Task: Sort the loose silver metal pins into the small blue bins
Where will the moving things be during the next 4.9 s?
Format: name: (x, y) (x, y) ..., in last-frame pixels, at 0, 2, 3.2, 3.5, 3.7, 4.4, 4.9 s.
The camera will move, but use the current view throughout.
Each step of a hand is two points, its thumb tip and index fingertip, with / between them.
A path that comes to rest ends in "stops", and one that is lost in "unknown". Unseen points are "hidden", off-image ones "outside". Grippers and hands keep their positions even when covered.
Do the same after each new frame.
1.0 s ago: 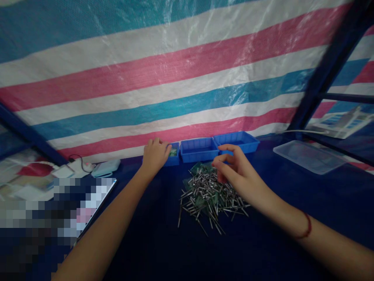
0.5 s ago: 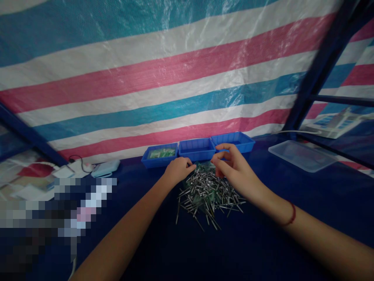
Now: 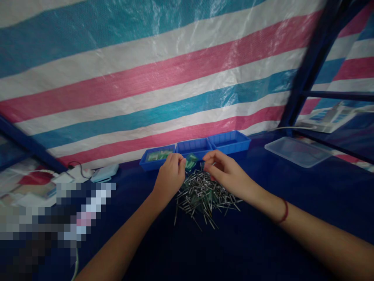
small green plastic packet: (191, 162) (149, 148) hidden hidden hidden hidden hidden
small green plastic packet: hidden hidden hidden hidden (180, 178) (191, 180) (188, 180)
left hand: (185, 161)/(185, 164) (148, 148)/(140, 143) (185, 182)/(185, 183) (184, 177)/(183, 183) (179, 170)/(177, 176) (196, 181)/(197, 181) (181, 168)/(195, 173)
right hand: (204, 166)/(204, 160) (199, 174)/(199, 159) (206, 169)/(202, 166) (191, 206)/(182, 188) (191, 203)/(186, 190) (194, 179)/(203, 190) (202, 181)/(195, 183)

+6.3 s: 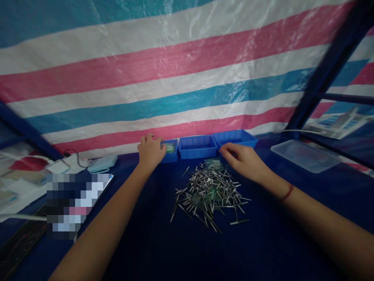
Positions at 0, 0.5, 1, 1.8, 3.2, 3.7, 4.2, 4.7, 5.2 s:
small green plastic packet: (213, 165) (211, 157) (200, 169) (193, 173) (155, 147) (152, 147) hidden hidden hidden
small green plastic packet: hidden hidden hidden hidden (215, 196) (215, 196) (215, 196) (207, 191) (203, 185)
left hand: (167, 143)/(167, 141) (207, 186)/(212, 183) (200, 172)/(202, 175) (199, 171)/(200, 174) (154, 143)/(153, 145) (155, 146)/(152, 142) (217, 208)/(213, 181) (216, 210)/(209, 179) (207, 191)/(206, 179)
right hand: (220, 153)/(218, 154) (216, 156)/(219, 157) (203, 176)/(207, 171) (212, 172)/(208, 166) (211, 169)/(212, 153) (224, 188)/(222, 196) (225, 198)/(220, 199) (212, 192)/(215, 197) (207, 178)/(203, 180)

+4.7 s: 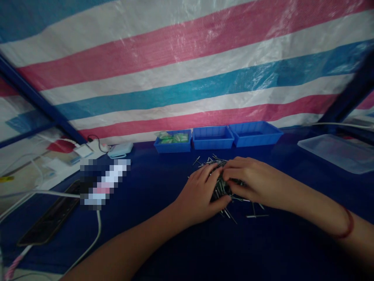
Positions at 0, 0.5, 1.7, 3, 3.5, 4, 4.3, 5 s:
small green plastic packet: (223, 182) (219, 175) (208, 161) (175, 136) hidden hidden hidden hidden
small green plastic packet: hidden hidden (210, 187) (210, 187) (209, 186) (209, 185) (209, 184) (208, 169)
left hand: (231, 200)/(225, 170) (223, 181)/(222, 170) (206, 165)/(211, 164) (173, 133)/(173, 133) (209, 179)/(211, 180) (213, 184)/(216, 182) (217, 189)/(217, 181) (211, 173)/(213, 173)
right hand: (228, 183)/(230, 189) (225, 168)/(220, 170) (225, 156)/(215, 158) (226, 169)/(215, 153) (225, 191)/(218, 196) (222, 187)/(220, 186) (221, 186)/(222, 186) (216, 174)/(218, 175)

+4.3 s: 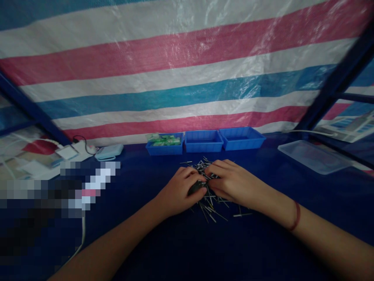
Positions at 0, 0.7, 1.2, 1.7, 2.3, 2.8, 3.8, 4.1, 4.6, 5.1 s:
pile of silver metal pins: (207, 191) (207, 191) (207, 191) (207, 191) (207, 191) (207, 191) (207, 191) (207, 191) (207, 184) (205, 183)
small green plastic packet: (199, 186) (198, 171) (201, 174) (207, 177) (197, 168) (156, 138) (174, 139) hidden hidden hidden
left hand: (206, 191)/(207, 182) (201, 175)/(203, 175) (200, 168)/(203, 176) (209, 192)/(208, 167) (198, 165)/(195, 157) (160, 138)/(157, 134) (172, 138)/(172, 134) (189, 168)/(188, 150) (205, 206)/(203, 164) (201, 185)/(196, 160)
right hand: (211, 187)/(212, 188) (205, 176)/(208, 176) (216, 176)/(206, 171) (210, 166)/(208, 161) (211, 180)/(201, 177) (213, 179)/(203, 166) (221, 163)/(216, 163) (222, 174)/(216, 155) (213, 207)/(202, 165) (201, 169)/(198, 157)

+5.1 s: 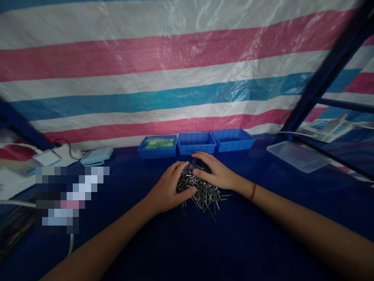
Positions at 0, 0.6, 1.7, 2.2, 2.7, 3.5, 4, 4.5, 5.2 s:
single silver metal pin: hidden hidden hidden (197, 183) (193, 185) (196, 186) (203, 135) (200, 138) (197, 143)
left hand: (195, 189)/(190, 163) (184, 178)/(187, 165) (184, 181)/(189, 171) (192, 190)/(194, 178) (190, 187)/(191, 184) (193, 189)/(198, 191) (184, 184)/(191, 179) (178, 186)/(182, 187) (185, 193)/(186, 194)
right hand: (194, 172)/(191, 160) (204, 175)/(200, 174) (203, 197)/(206, 200) (204, 188)/(202, 189) (196, 190)/(193, 192) (200, 190)/(196, 186) (206, 135)/(209, 139) (208, 165)/(205, 163) (204, 179)/(198, 176)

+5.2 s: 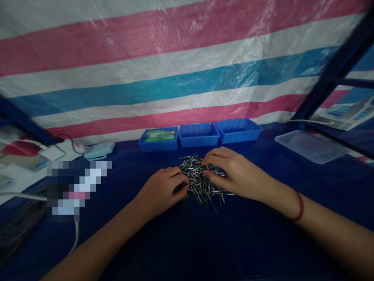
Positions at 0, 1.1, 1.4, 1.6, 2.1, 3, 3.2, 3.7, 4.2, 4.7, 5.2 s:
left hand: (187, 186)/(188, 187) (187, 177)/(187, 185) (194, 180)/(196, 186) (194, 181)/(196, 184) (191, 181)/(191, 182) (188, 176)/(189, 168) (186, 175)/(189, 172) (173, 161)/(176, 161) (174, 162)/(178, 160) (156, 147)/(159, 140) (156, 148)/(160, 141)
right hand: (206, 172)/(200, 169) (197, 182)/(196, 181) (199, 179)/(200, 181) (198, 177)/(198, 176) (201, 178)/(193, 177) (216, 134)/(212, 129) (220, 138)/(214, 130) (223, 139)/(218, 133) (217, 139)/(212, 136) (217, 140)/(212, 137) (221, 141)/(218, 132)

